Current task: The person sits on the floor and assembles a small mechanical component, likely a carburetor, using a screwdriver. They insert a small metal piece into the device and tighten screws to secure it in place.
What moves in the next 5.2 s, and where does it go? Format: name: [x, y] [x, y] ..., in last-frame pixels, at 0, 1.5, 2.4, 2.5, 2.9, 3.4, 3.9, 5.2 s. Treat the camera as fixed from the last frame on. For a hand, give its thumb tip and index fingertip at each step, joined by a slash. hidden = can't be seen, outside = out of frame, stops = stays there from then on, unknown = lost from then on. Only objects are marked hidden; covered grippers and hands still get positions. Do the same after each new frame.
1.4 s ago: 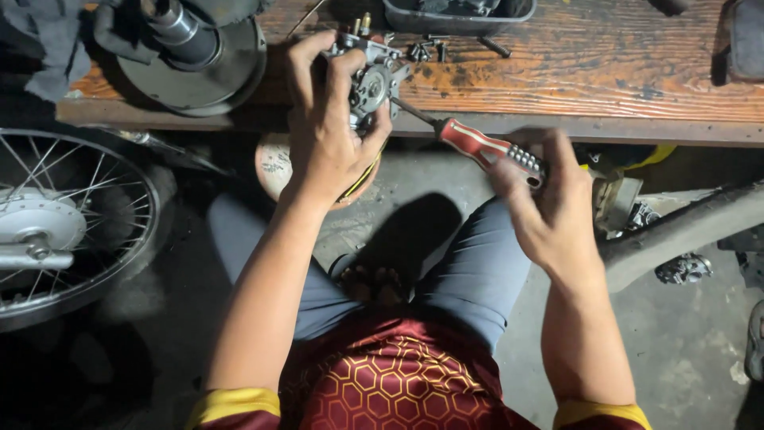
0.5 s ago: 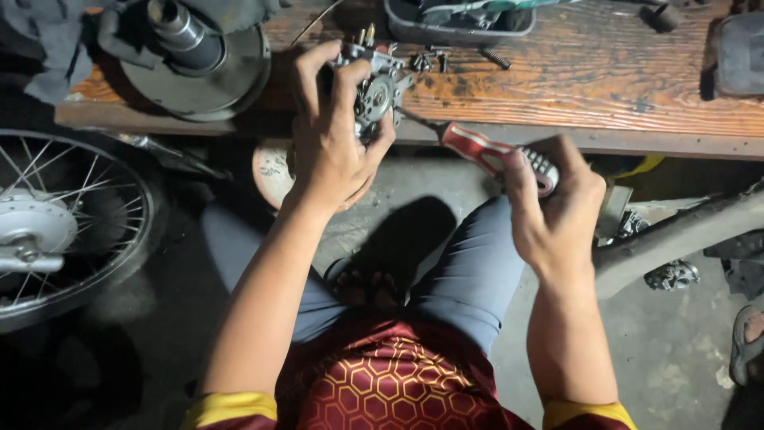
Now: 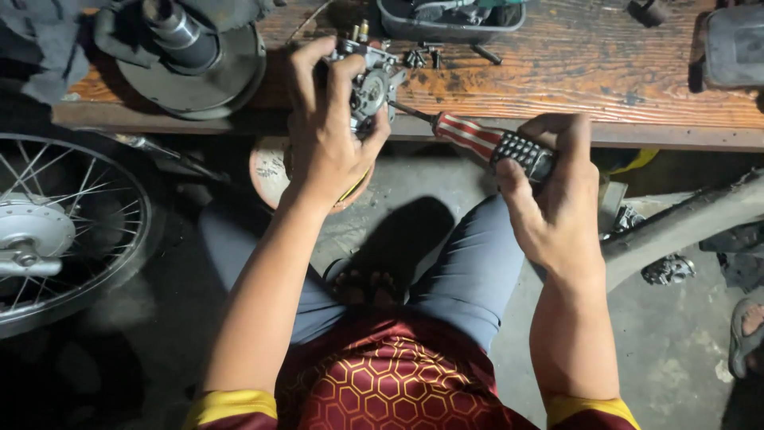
silver metal carburetor: [364, 82] [366, 87] [355, 74] stops
screwdriver with stars-and-stripes handle: [473, 136] [479, 140] [554, 75] stops
left hand: [378, 105]/[359, 67] [382, 107]/[361, 68] [370, 95]/[336, 60] [367, 93]/[335, 59] [365, 92]/[328, 57] [365, 98]/[332, 59] [367, 100]/[338, 61] [385, 114]/[349, 37]
right hand: [507, 158]/[531, 138] [513, 155]/[523, 134] [562, 96]/[574, 69] [563, 95]/[576, 56] [464, 68]/[451, 57] [434, 67]/[432, 58] [445, 73]/[452, 72] [433, 93]/[429, 90]

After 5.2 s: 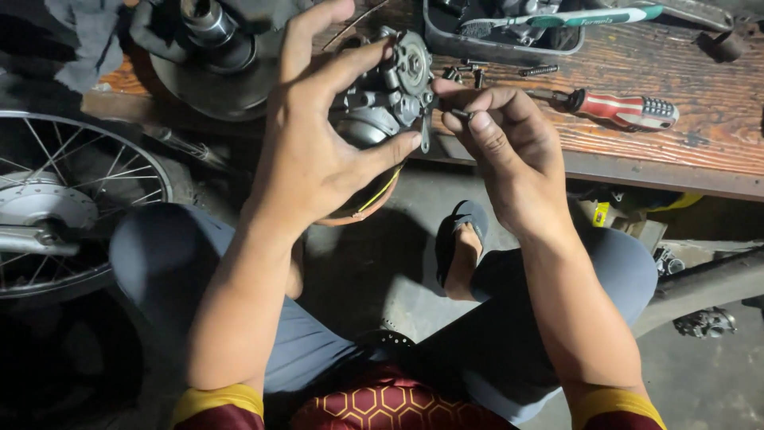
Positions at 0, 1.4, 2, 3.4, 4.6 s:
silver metal carburetor: [384, 91] [422, 83] [428, 84] [404, 71] [389, 64]
left hand: [418, 136]/[388, 51] [457, 108]/[452, 52] [448, 118]/[454, 45] [420, 101]/[425, 41] [423, 90]/[405, 33]
right hand: [475, 119]/[470, 115] [462, 111]/[464, 112] [453, 124]/[472, 110] [430, 134]/[441, 103] [425, 125]/[433, 98]

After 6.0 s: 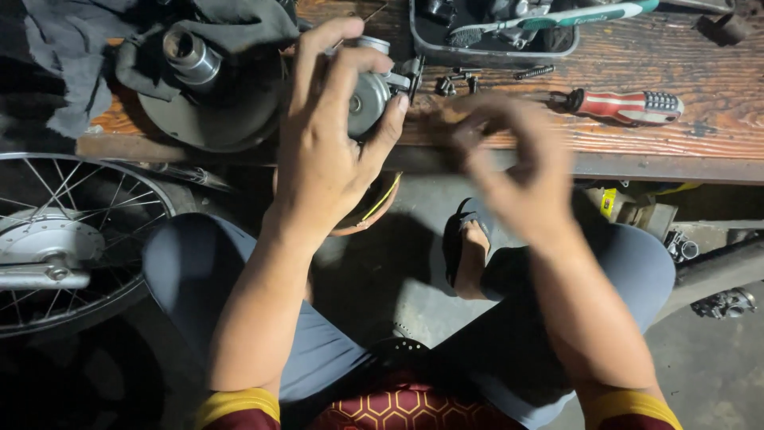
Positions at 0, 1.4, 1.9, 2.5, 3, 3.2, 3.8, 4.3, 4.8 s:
silver metal carburetor: [372, 91] [370, 93] [373, 97] [374, 102] stops
screwdriver with stars-and-stripes handle: [606, 104] [492, 155] [491, 162] [493, 169] [500, 158] [500, 150] [505, 147] [498, 148] [498, 144]
left hand: [400, 93]/[382, 72] [396, 109]/[366, 55] [400, 112]/[367, 59] [398, 117]/[370, 69] stops
right hand: [462, 133]/[456, 112] [490, 170]/[504, 151] [487, 176]/[506, 147] [486, 180]/[502, 160] [496, 179]/[519, 152] [505, 161]/[502, 140] [493, 167]/[520, 142] [489, 149]/[485, 142] [480, 166]/[497, 144]

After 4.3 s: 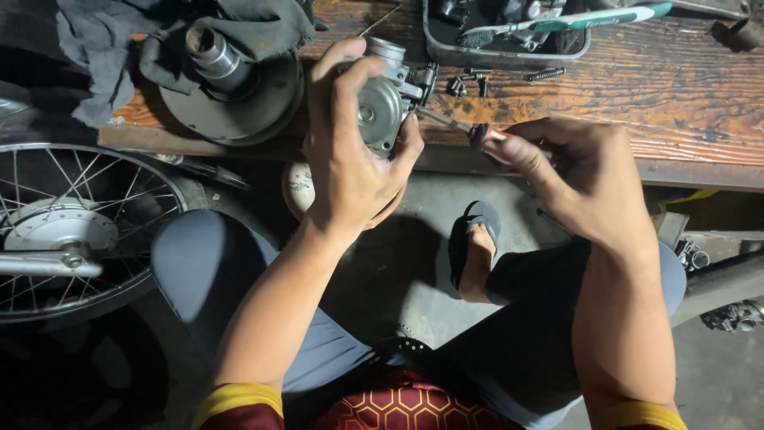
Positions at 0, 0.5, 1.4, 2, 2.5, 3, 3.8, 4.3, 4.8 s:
right hand: [496, 148]/[492, 141] [487, 164]/[505, 143] [477, 167]/[501, 139] [484, 161]/[507, 138] [470, 178]/[485, 131] [481, 158]/[497, 125] [483, 158]/[492, 130] [471, 166]/[500, 119] [490, 155]/[502, 126]

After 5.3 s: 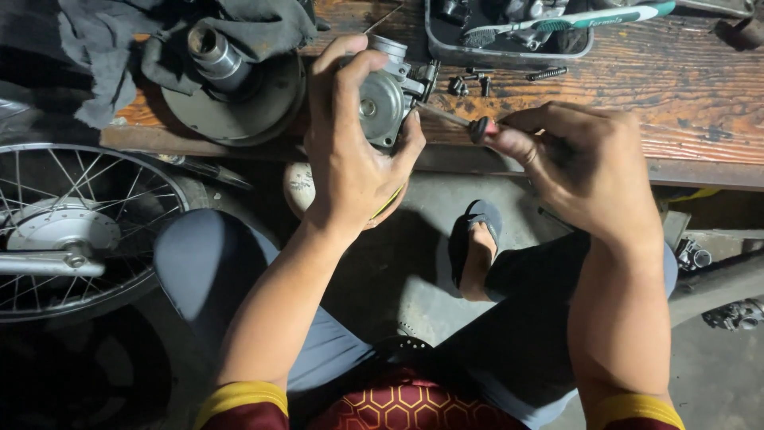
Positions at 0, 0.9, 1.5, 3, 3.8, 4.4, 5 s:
right hand: [490, 141]/[503, 137] [475, 176]/[490, 132] [491, 149]/[494, 122] [479, 169]/[503, 131] [480, 161]/[504, 133] [497, 145]/[510, 111] [493, 153]/[505, 110]

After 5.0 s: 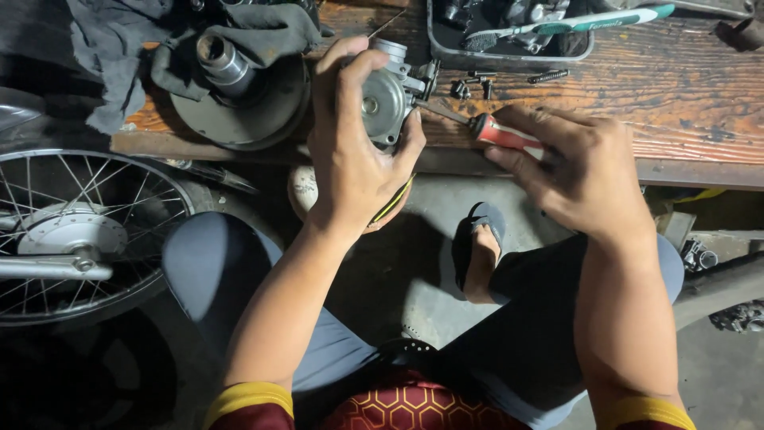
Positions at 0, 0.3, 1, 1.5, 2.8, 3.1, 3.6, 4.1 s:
screwdriver with stars-and-stripes handle: [506, 136] [504, 138] [505, 162] [497, 155] [501, 152] [491, 151] [471, 143] [485, 150]
left hand: [411, 108]/[382, 62] [411, 110]/[383, 61] [387, 110]/[384, 50] [387, 111]/[381, 49] [402, 128]/[356, 54] [403, 128]/[355, 56] [401, 124]/[353, 52] [393, 129]/[349, 52]
right hand: [495, 155]/[505, 114] [486, 155]/[535, 165] [485, 178]/[492, 145] [478, 170]/[487, 144] [480, 153]/[492, 133] [477, 147]/[484, 133] [479, 130]/[477, 129] [473, 170]/[470, 156]

